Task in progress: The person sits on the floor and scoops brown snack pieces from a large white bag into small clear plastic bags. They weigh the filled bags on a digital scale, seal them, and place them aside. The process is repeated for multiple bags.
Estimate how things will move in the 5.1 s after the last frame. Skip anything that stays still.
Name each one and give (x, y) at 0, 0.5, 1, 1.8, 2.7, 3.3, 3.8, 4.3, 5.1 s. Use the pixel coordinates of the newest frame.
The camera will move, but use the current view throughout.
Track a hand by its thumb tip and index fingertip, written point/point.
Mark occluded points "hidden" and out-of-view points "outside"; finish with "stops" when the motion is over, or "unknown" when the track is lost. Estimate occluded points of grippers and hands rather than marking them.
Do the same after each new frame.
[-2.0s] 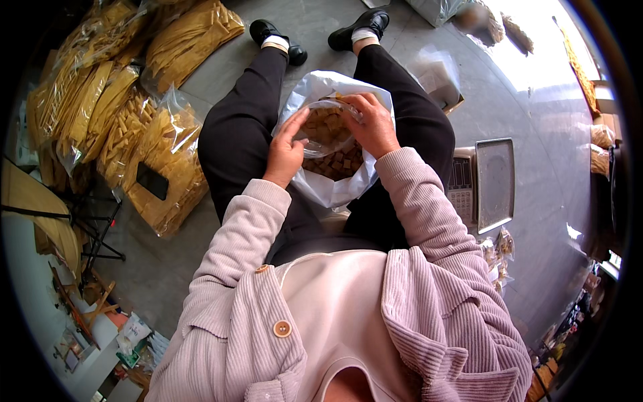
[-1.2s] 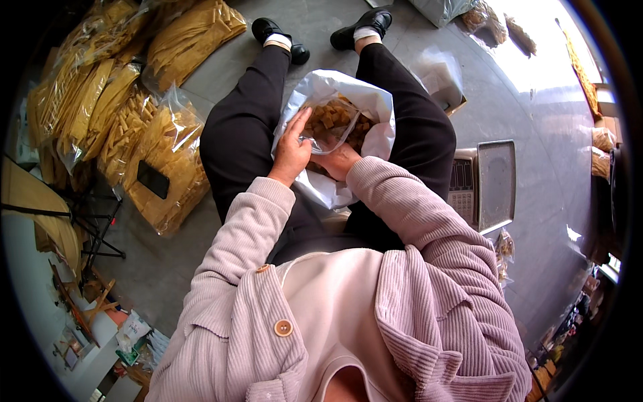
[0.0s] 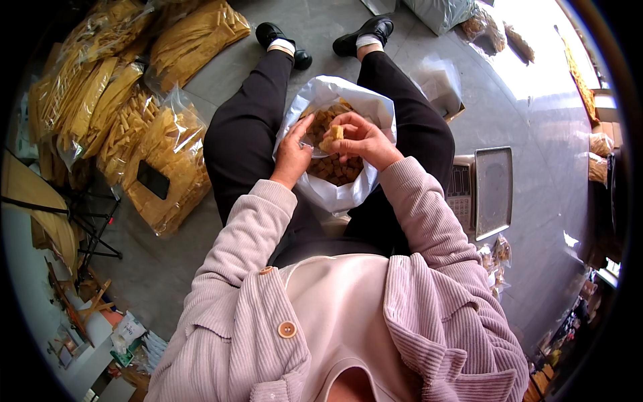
left hand: (307, 146)/(312, 116) (306, 146)/(311, 116) (307, 146)/(316, 124) (310, 150)/(317, 134) (307, 146)/(306, 123) stops
right hand: (334, 148)/(332, 130) (346, 134)/(339, 127) (322, 160)/(319, 149) (331, 177)/(314, 169) (343, 136)/(342, 113) (341, 136)/(332, 126) (321, 178)/(309, 174) (315, 174)/(310, 166) (341, 164)/(336, 146)

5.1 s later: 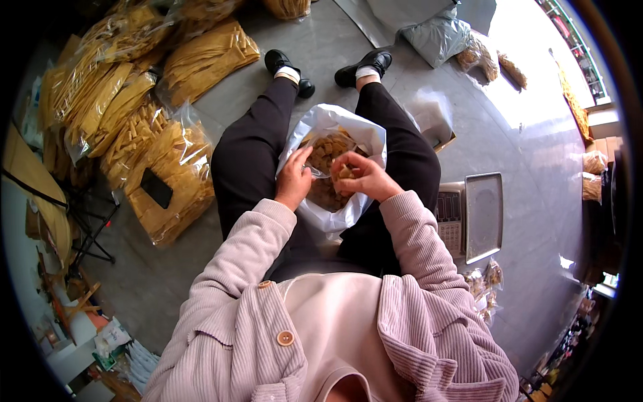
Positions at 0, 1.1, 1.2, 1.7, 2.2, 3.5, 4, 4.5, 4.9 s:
small clear zip bag: (328, 154) (329, 188) (338, 197) (484, 214) (502, 209) (487, 211) stops
left hand: (306, 168)/(310, 148) (274, 161)/(293, 157) (281, 157)/(301, 155) (326, 187)/(331, 178) (318, 189)/(323, 181) (319, 201)/(325, 203) (318, 199)/(325, 199) (321, 201)/(328, 200) (322, 200)/(331, 197)
right hand: (338, 186)/(335, 170) (364, 184)/(372, 182) (377, 191)/(387, 190) (502, 221)/(505, 228) (497, 223)/(498, 225) (421, 222)/(421, 208) (418, 219)/(418, 210) (446, 224)/(445, 229) (469, 222)/(475, 227)

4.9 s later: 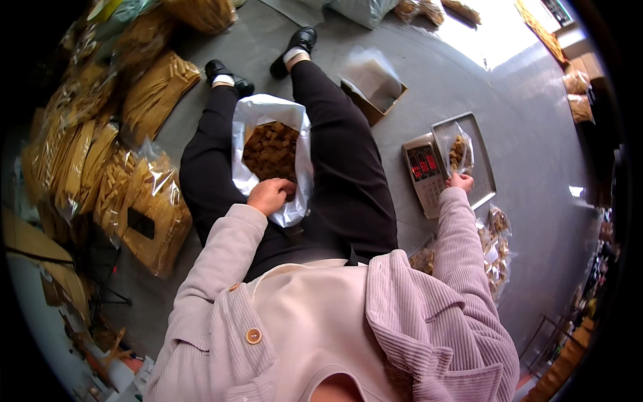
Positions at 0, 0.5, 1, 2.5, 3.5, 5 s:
small clear zip bag: (457, 152) (424, 158) (319, 196) (337, 198) stops
left hand: (283, 191)/(292, 187) (282, 173)/(293, 164) (304, 174)/(312, 166) (301, 167)/(308, 167) stops
right hand: (453, 172)/(461, 175) (457, 152)/(458, 151) (408, 180)/(407, 176) (419, 164)/(413, 166) (419, 163)/(414, 160) (401, 167)/(399, 166)

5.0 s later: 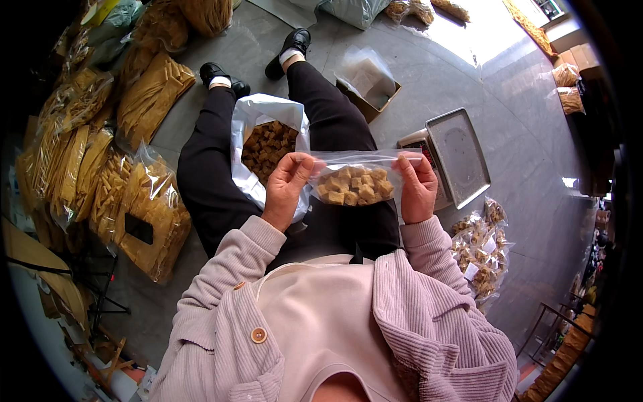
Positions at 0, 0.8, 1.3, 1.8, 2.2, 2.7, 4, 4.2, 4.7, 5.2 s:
small clear zip bag: (355, 181) (355, 181) (300, 170) (318, 179) (345, 186) (347, 184) (346, 181) (346, 180) (345, 181) (337, 192)
left hand: (307, 163)/(313, 161) (314, 169)/(318, 166) (250, 168)/(252, 165) (274, 175)/(277, 170) (306, 179)/(309, 175) (302, 176)/(305, 174) (290, 173)/(295, 169) (288, 173)/(294, 171) (294, 174)/(299, 174) (332, 191)/(329, 178)
right hand: (403, 160)/(400, 159) (401, 161)/(398, 159) (344, 142)/(342, 142) (362, 146)/(356, 150) (390, 158)/(388, 164) (396, 153)/(394, 158) (402, 150)/(396, 153) (405, 149)/(397, 153) (398, 153)/(393, 157) (349, 180)/(350, 178)

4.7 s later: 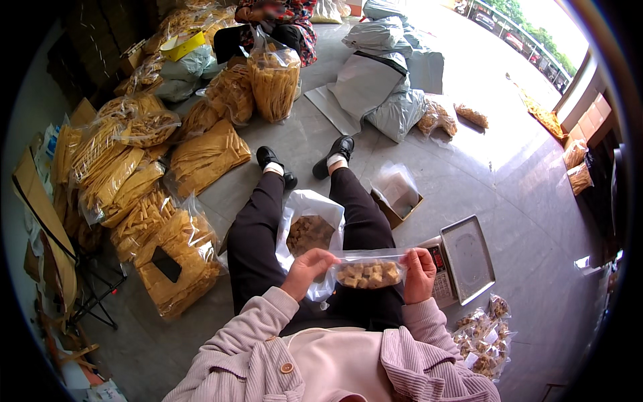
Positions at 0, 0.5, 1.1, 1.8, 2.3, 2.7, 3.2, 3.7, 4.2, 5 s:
left hand: (330, 259)/(334, 260) (361, 273)/(360, 264) (364, 278)/(360, 273) (349, 280)/(346, 274) (338, 278)/(334, 273) (335, 273)/(332, 270) (337, 274)/(335, 271) (351, 271)/(352, 266) (352, 270)/(351, 267) (345, 261)/(344, 258)
right hand: (412, 252)/(408, 255) (374, 268)/(375, 267) (372, 275)/(374, 272) (403, 262)/(401, 265) (420, 256)/(417, 258) (425, 252)/(421, 255) (427, 252)/(424, 254) (397, 258)/(398, 243) (361, 274)/(361, 268) (420, 268)/(420, 266)

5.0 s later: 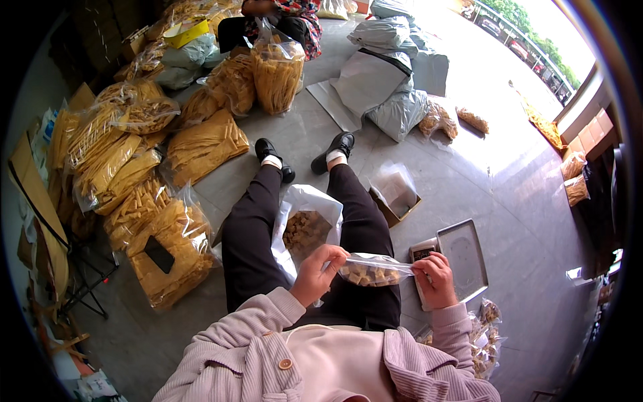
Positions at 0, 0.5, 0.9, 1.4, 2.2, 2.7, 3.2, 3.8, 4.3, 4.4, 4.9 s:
small clear zip bag: (372, 270) (373, 269) (365, 272) (365, 269) (367, 266) (369, 268) (359, 281) (357, 277) (356, 278) (358, 275) (363, 266)
left hand: (343, 260)/(342, 257) (345, 263)/(345, 259) (346, 268)/(346, 263) (344, 265)/(342, 261) (338, 261)/(338, 257) (322, 253)/(321, 251) (354, 280)/(352, 269) (345, 275)/(343, 270) (343, 274)/(342, 268) (341, 272)/(339, 266) (323, 258)/(321, 256)
right hand: (417, 270)/(417, 268) (404, 263)/(410, 245) (360, 270)/(362, 267) (394, 266)/(395, 263) (403, 252)/(397, 253) (403, 257)/(402, 257) (365, 275)/(366, 271) (375, 268)/(374, 266) (376, 268)/(374, 267) (382, 263)/(380, 264) (401, 249)/(397, 251)

